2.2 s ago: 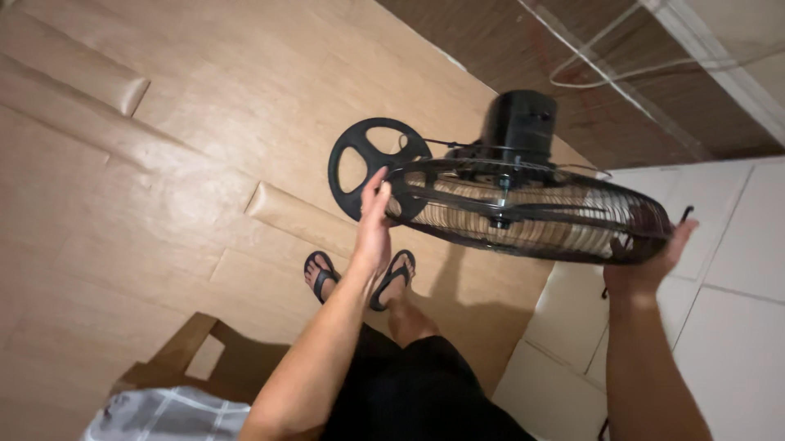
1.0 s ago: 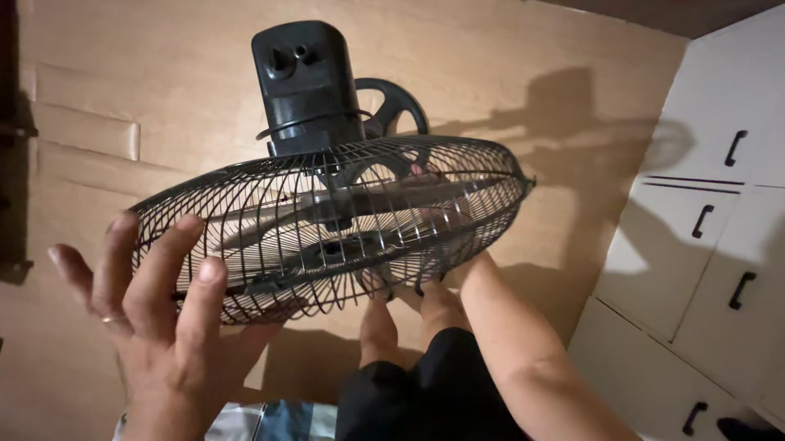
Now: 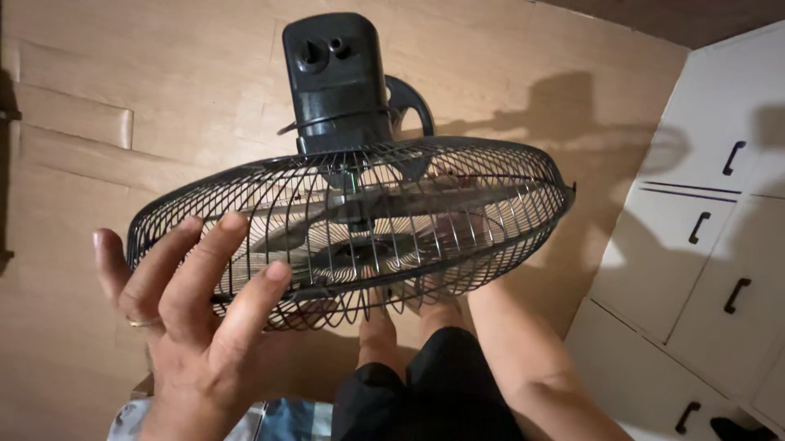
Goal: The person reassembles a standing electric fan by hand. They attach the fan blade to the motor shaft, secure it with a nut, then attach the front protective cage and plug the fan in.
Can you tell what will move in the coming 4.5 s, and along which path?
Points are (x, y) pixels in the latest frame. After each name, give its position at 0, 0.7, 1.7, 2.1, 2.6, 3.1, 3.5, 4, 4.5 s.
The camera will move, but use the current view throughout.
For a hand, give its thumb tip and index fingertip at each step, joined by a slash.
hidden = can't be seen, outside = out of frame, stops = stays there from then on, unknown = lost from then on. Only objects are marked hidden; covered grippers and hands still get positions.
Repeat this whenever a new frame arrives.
black standing electric fan: (353, 202) (313, 232) (406, 226) (409, 216) (408, 222) (379, 215) (378, 210) (336, 108) (231, 77)
left hand: (310, 301)/(286, 266) (188, 288)/(225, 249) (314, 236)/(318, 216) (317, 232)/(326, 214) (237, 203)/(249, 194) (324, 179)/(355, 154) (344, 168)/(360, 149) (292, 86)/(307, 50) (216, 68)/(218, 28)
right hand: (478, 179)/(451, 169) (565, 196)/(519, 170) (611, 206)/(565, 189) (619, 210)/(576, 189) (634, 189)/(599, 164) (566, 173)/(524, 152) (564, 169)/(523, 152) outside outside

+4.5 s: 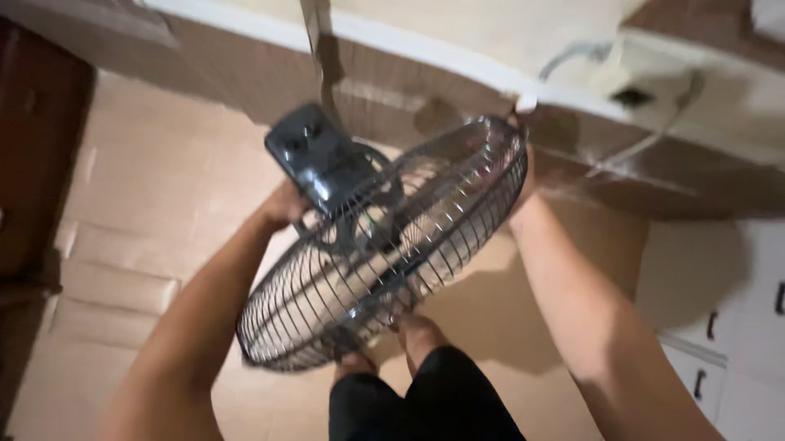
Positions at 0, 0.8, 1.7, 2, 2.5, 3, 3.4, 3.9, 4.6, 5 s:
black standing electric fan: (365, 223) (394, 238) stops
black power cord with plug: hidden hidden (358, 342) (405, 345) (470, 335) (536, 265) (510, 204) (514, 159) (518, 164) (495, 114)
left hand: (322, 197)/(330, 168) (103, 13)/(97, 12) (399, 394)/(398, 387) (385, 388)/(386, 385) (356, 376)/(354, 374) (528, 294)/(523, 286) (466, 291)/(450, 267) (429, 344)/(411, 328) (439, 335)/(421, 319) (400, 339)/(379, 328)
right hand: (519, 110)/(477, 121) (580, 164)/(543, 156) (371, 333)/(370, 325) (448, 316)/(452, 314) (631, 269)/(636, 261) (568, 226)/(577, 220) (544, 152)/(539, 157) (526, 127)/(527, 132) (528, 126)/(524, 127) (520, 109)/(517, 113)

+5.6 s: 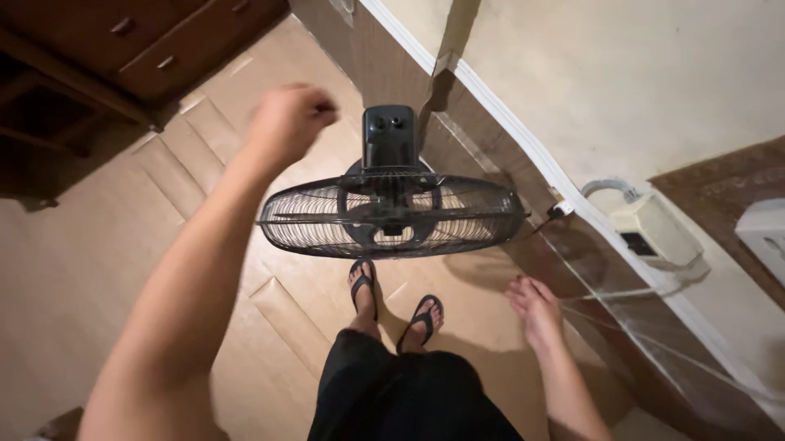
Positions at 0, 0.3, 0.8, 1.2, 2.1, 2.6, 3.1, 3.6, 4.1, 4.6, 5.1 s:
left hand: (334, 116)/(328, 111) (378, 131)/(367, 123) (374, 121)/(360, 112) (243, 190)/(236, 199) (360, 291)/(333, 254) (369, 292)/(348, 254) (375, 294)/(355, 256) (375, 295)/(355, 256) (377, 295)/(356, 255) (377, 294)/(357, 254) (383, 293)/(363, 254)
right hand: (525, 284)/(520, 279) (529, 316)/(524, 313) (511, 285)/(505, 280) (505, 249)/(499, 240) (458, 278)/(493, 241) (450, 277)/(483, 240) (444, 278)/(476, 242) (443, 280)/(475, 243) (441, 278)/(472, 241) (440, 277)/(473, 239) (444, 273)/(478, 237)

